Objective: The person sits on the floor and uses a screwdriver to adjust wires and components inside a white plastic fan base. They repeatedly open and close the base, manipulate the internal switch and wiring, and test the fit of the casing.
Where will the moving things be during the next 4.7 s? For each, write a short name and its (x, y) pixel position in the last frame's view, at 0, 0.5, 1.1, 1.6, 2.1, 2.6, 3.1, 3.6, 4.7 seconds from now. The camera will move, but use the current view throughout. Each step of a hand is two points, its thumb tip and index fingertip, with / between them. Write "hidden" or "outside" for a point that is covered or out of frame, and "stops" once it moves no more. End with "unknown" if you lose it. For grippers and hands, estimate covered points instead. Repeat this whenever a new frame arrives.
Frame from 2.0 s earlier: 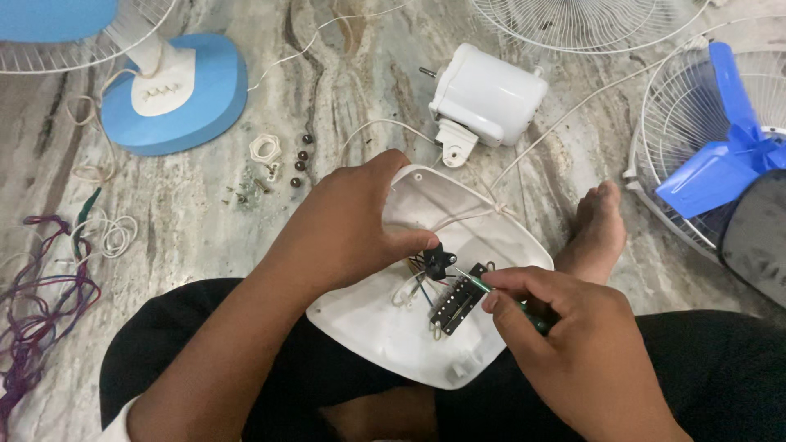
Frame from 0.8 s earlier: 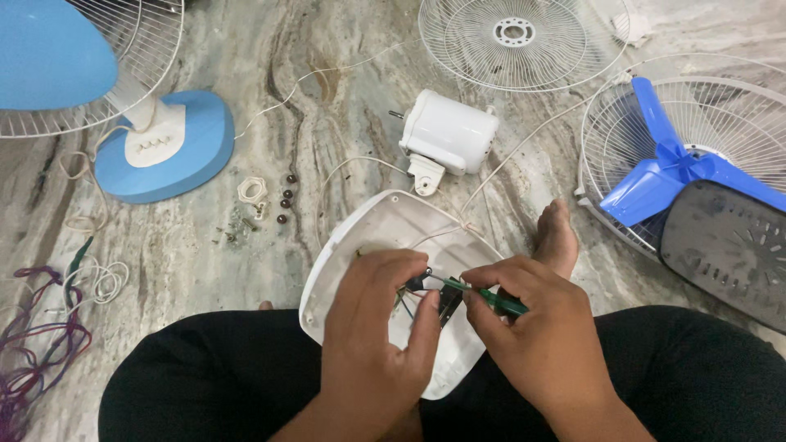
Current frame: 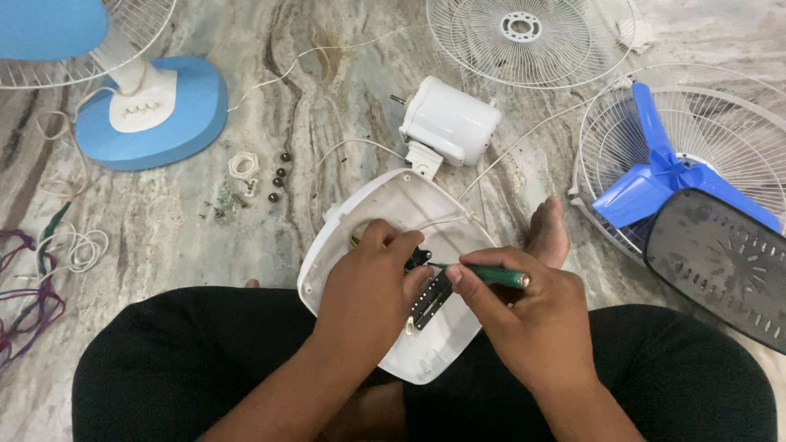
green screwdriver: (486, 274) (492, 264) (489, 266) (484, 270) (472, 267) (463, 276) (460, 272) (480, 263) (474, 267)
small black capacitor: (418, 258) (414, 256) (414, 255) (416, 255) (420, 254) (422, 255) (420, 255) (419, 252) (408, 243)
right hand: (457, 276)/(466, 265) (462, 262)/(468, 256) (457, 265)/(465, 259) (454, 269)/(467, 260) (458, 275)/(465, 268) (441, 279)/(479, 284) (462, 287)/(461, 280) (461, 273)/(473, 262) (461, 281)/(471, 256)

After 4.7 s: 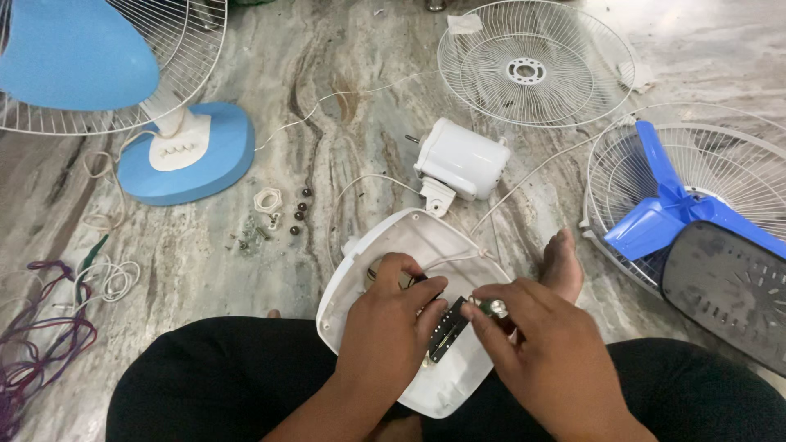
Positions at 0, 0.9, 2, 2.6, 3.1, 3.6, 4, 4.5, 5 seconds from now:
green screwdriver: (484, 306) (500, 305) (498, 303) (498, 296) (507, 287) (508, 289) (513, 292) (524, 261) (545, 298)
small black capacitor: (420, 282) (428, 300) hidden hidden hidden (422, 294) stops
left hand: (443, 309)/(441, 286) (447, 298)/(433, 295) (447, 293)/(432, 288) (450, 294)/(431, 290) (436, 311)/(422, 303) (254, 293)/(260, 279) (181, 264)/(192, 237) (239, 202)/(238, 197) (241, 244)/(239, 244)
right hand: (472, 320)/(480, 295) (480, 312)/(484, 288) (476, 313)/(477, 296) (476, 302)/(473, 292) (491, 287)/(488, 288) (494, 288)/(488, 282) (501, 289)/(497, 283) (515, 251)/(512, 251) (541, 276)/(545, 285)

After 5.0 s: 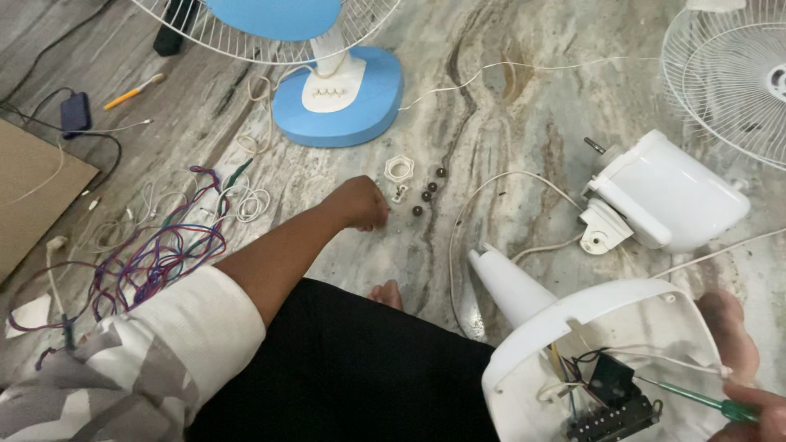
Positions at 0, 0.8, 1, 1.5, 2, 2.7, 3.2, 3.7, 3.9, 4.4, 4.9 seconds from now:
white plastic fan base: (604, 362) (604, 362) (604, 362) (571, 390) (551, 367) (550, 356) (556, 353) (548, 352) (552, 356) (548, 346) (555, 344)
green screwdriver: (715, 404) (740, 407) outside (675, 368) (619, 393) (614, 377) (612, 365) (634, 371) (639, 374) (622, 389) (626, 386)
black switch assembly with blue buttons: (614, 421) (614, 421) (614, 421) (614, 421) (614, 421) (570, 387) (573, 382) (584, 389) (589, 390) (583, 380) (589, 377)
small black capacitor: (612, 379) (612, 379) (612, 379) (626, 392) (601, 376) (594, 349) stops
left hand: (381, 224)/(380, 223) (385, 224)/(366, 232) (429, 205)/(414, 225) (555, 321)/(553, 273) (518, 292)/(523, 271) (504, 267)/(510, 243) (507, 261)/(511, 237) (500, 269)/(510, 236) (504, 269)/(516, 236) (500, 262)/(510, 229) (501, 254)/(510, 232)
right hand: (720, 377)/(718, 386) (763, 398)/(727, 389) outside/(769, 408) (643, 355)/(654, 350) (594, 411)/(599, 354) (570, 377)/(610, 352) (584, 369)/(599, 350) (604, 372)/(610, 345) (606, 380)/(604, 352) (577, 373)/(610, 356) (580, 370)/(590, 363)

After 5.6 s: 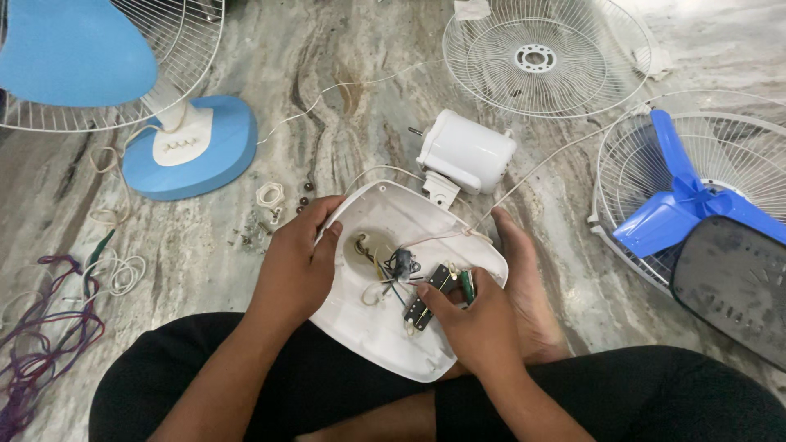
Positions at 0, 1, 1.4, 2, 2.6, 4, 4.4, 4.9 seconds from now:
white plastic fan base: (403, 280) (363, 264) (380, 273) (388, 278) (398, 277) (367, 243) (376, 237) (388, 234)
green screwdriver: (467, 286) (547, 287) (488, 289) (492, 309) (475, 316) (380, 331) (402, 285) (433, 221)
black switch assembly with blue buttons: (430, 297) (418, 265) (418, 265) (418, 265) (418, 265) (418, 265) (418, 265) (417, 177)
left hand: (335, 224)/(342, 202) (278, 209)/(293, 196) (301, 220)/(314, 217) (310, 226)/(318, 209) (351, 232)/(325, 220) (334, 190)/(340, 204) (371, 239)/(372, 229) (397, 272)/(383, 234)
right hand: (424, 292)/(451, 296) (504, 274)/(502, 266) (472, 276)/(460, 262) (458, 316)/(455, 280) (446, 347)/(430, 262) (360, 329)/(358, 305) (447, 281)/(437, 278) (408, 228)/(412, 206)

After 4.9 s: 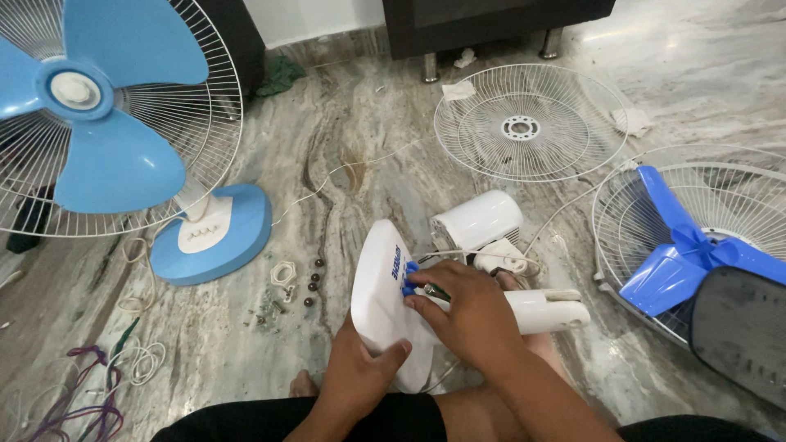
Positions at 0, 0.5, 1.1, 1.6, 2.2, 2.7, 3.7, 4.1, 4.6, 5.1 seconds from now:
white plastic fan base: (393, 307) (398, 313) (388, 313) (391, 323) (390, 320) (396, 312) (392, 339) (386, 340) (374, 344) (374, 351)
green screwdriver: (435, 292) (439, 317) (441, 338) (443, 317) (436, 322) (445, 326) (449, 333) (451, 334) (439, 310) (431, 308)
black switch assembly with blue buttons: (409, 277) (422, 288) (421, 299) (426, 311) (429, 311) (435, 309) (425, 331) (425, 335) (423, 336) (404, 356)
left hand: (405, 344)/(389, 305) (354, 300)/(379, 293) (370, 316)/(387, 309) (385, 337)/(391, 325) (392, 326)/(396, 323) (400, 342)/(409, 322) (394, 341)/(404, 332) (386, 338)/(401, 332) (369, 322)/(387, 315) (354, 347)/(374, 340)
right hand: (411, 302)/(414, 279) (419, 315)/(424, 301) (412, 325)/(415, 316) (406, 349)/(409, 285) (408, 344)/(412, 291) (409, 342)/(415, 287) (411, 334)/(412, 316) (411, 339)/(410, 320) (413, 326)/(409, 301) (407, 332)/(407, 299)

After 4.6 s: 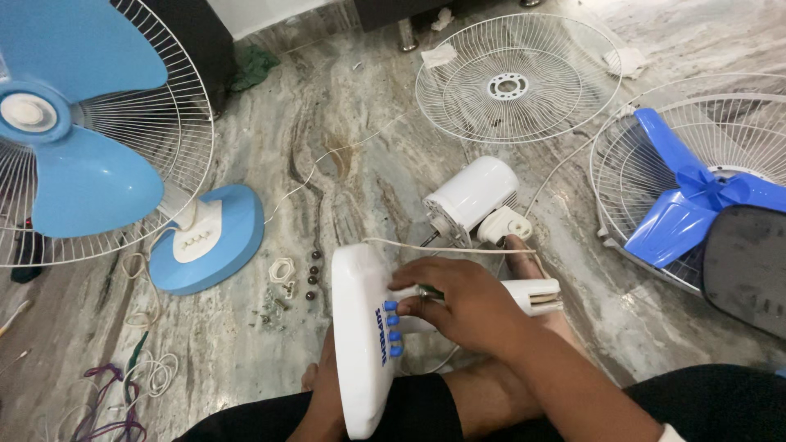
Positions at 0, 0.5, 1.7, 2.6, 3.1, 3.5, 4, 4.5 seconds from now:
white plastic fan base: (368, 334) (370, 340) (374, 337) (454, 290) (466, 369) (481, 354) (463, 360) (453, 345)
green screwdriver: (429, 293) (421, 292) (430, 303) (597, 273) (604, 376) (633, 356) (592, 356) (582, 346)
black switch assembly with blue buttons: (393, 328) (396, 342) hidden (372, 333) outside hidden hidden hidden
left hand: (363, 312)/(382, 303) (353, 337)/(374, 328) (374, 330)/(366, 295) (361, 342)/(360, 308) outside outside (403, 391)/(385, 368) (521, 371)/(504, 348)
right hand: (403, 312)/(397, 287) (397, 319)/(397, 285) (385, 313)/(396, 273) (569, 300)/(550, 249) (559, 348)/(552, 340) (581, 322)/(582, 304) (551, 330)/(547, 325) (543, 318)/(546, 315)

